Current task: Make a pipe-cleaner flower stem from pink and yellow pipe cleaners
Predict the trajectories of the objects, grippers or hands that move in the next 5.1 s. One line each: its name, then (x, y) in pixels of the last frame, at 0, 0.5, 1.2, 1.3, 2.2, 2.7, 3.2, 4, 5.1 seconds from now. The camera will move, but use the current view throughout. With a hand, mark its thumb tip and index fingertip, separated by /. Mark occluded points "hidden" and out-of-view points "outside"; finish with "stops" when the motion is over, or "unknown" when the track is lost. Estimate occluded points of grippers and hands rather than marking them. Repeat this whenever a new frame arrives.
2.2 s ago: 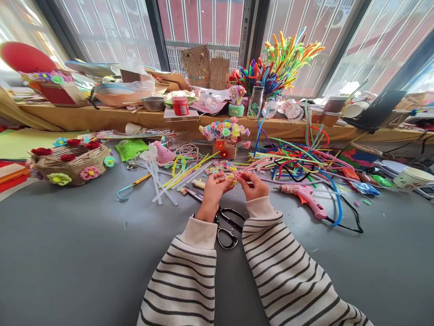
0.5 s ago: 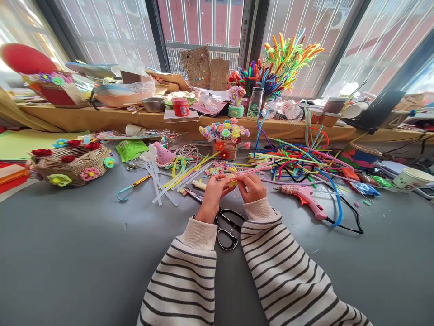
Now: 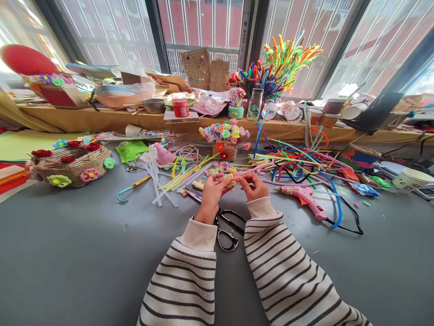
left hand: (231, 179)/(222, 177) (233, 180)/(222, 177) (231, 180)/(221, 177) (232, 180)/(221, 178) (235, 180)/(232, 176) (233, 179)/(223, 175) stops

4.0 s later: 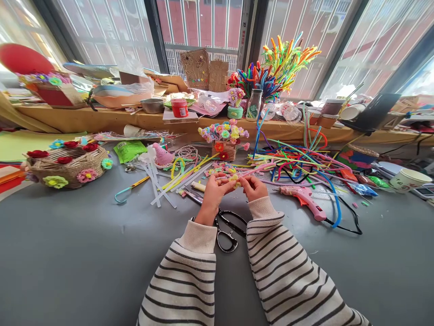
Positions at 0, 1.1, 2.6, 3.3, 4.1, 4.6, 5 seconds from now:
yellow pipe-cleaner flower with pink stem: (237, 178) (233, 181) (238, 183) (237, 180) (223, 178) (226, 172) (229, 176)
small metal scissors: hidden hidden hidden hidden (264, 211) (259, 205) (254, 200)
left hand: (236, 181)/(225, 176) (234, 182)/(223, 178) (237, 182)/(228, 175) (236, 184)/(233, 179) (221, 172)/(227, 170) (227, 174)/(229, 167) (225, 172)/(227, 172)
right hand: (241, 178)/(240, 183) (237, 182)/(235, 183) (240, 182)/(240, 187) (243, 179)/(242, 180) (271, 217)/(272, 215) unknown

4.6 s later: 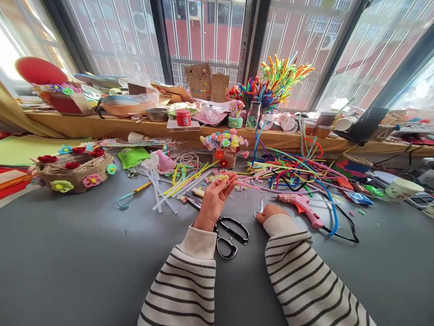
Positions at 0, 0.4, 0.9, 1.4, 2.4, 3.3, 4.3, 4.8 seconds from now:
yellow pipe-cleaner flower with pink stem: (227, 179) (229, 183) (233, 188) (243, 202) (235, 191) stops
small metal scissors: (258, 213) (253, 207) (247, 200) (258, 196) (240, 207) (243, 205) stops
left hand: (228, 181)/(230, 174) (226, 179)/(228, 180) (232, 181)/(234, 186) (247, 193)/(242, 200) (234, 183)/(230, 189) (238, 184)/(234, 184) stops

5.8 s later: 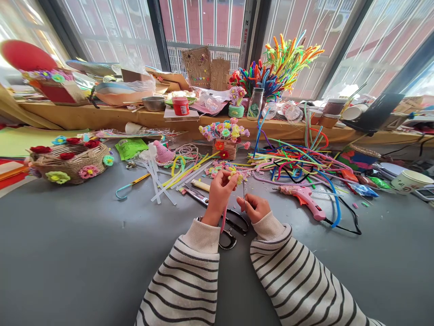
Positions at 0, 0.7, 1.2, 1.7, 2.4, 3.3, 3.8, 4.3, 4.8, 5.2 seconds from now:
yellow pipe-cleaner flower with pink stem: (235, 180) (233, 178) (233, 178) (236, 180) (243, 178) (232, 179) (224, 176) stops
small metal scissors: (244, 195) (243, 195) (244, 195) (251, 189) (254, 181) (250, 181) (234, 192) stops
left hand: (238, 176)/(235, 178) (237, 176)/(234, 178) (237, 175)/(234, 178) (240, 177)/(240, 177) (244, 185)/(242, 176) (235, 178)/(233, 176) (230, 175)/(228, 172) (231, 175)/(228, 174) (229, 174)/(226, 171) (228, 174)/(225, 172)
right hand: (238, 199)/(246, 212) (237, 201)/(246, 213) (237, 200)/(246, 213) (244, 192)/(249, 205) (246, 176)/(248, 186) (242, 179)/(242, 188) (228, 195)/(237, 205) stops

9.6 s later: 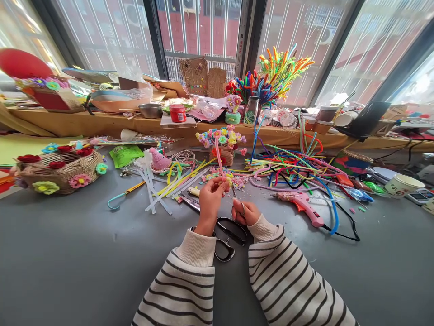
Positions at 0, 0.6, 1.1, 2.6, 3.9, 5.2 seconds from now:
yellow pipe-cleaner flower with pink stem: (224, 180) (225, 180) (226, 180) (225, 177) (234, 185) (235, 183)
small metal scissors: (236, 199) (236, 198) (237, 198) (236, 199) (244, 187) (245, 187)
left hand: (229, 182)/(226, 180) (230, 182)/(227, 180) (232, 182)/(229, 181) (229, 182)/(228, 177) (236, 193)/(234, 188) (237, 188)/(235, 185)
right hand: (234, 199)/(234, 220) (233, 200)/(234, 218) (237, 199)/(233, 216) (232, 202)/(236, 218) (237, 192)/(240, 195) (239, 189)/(242, 196)

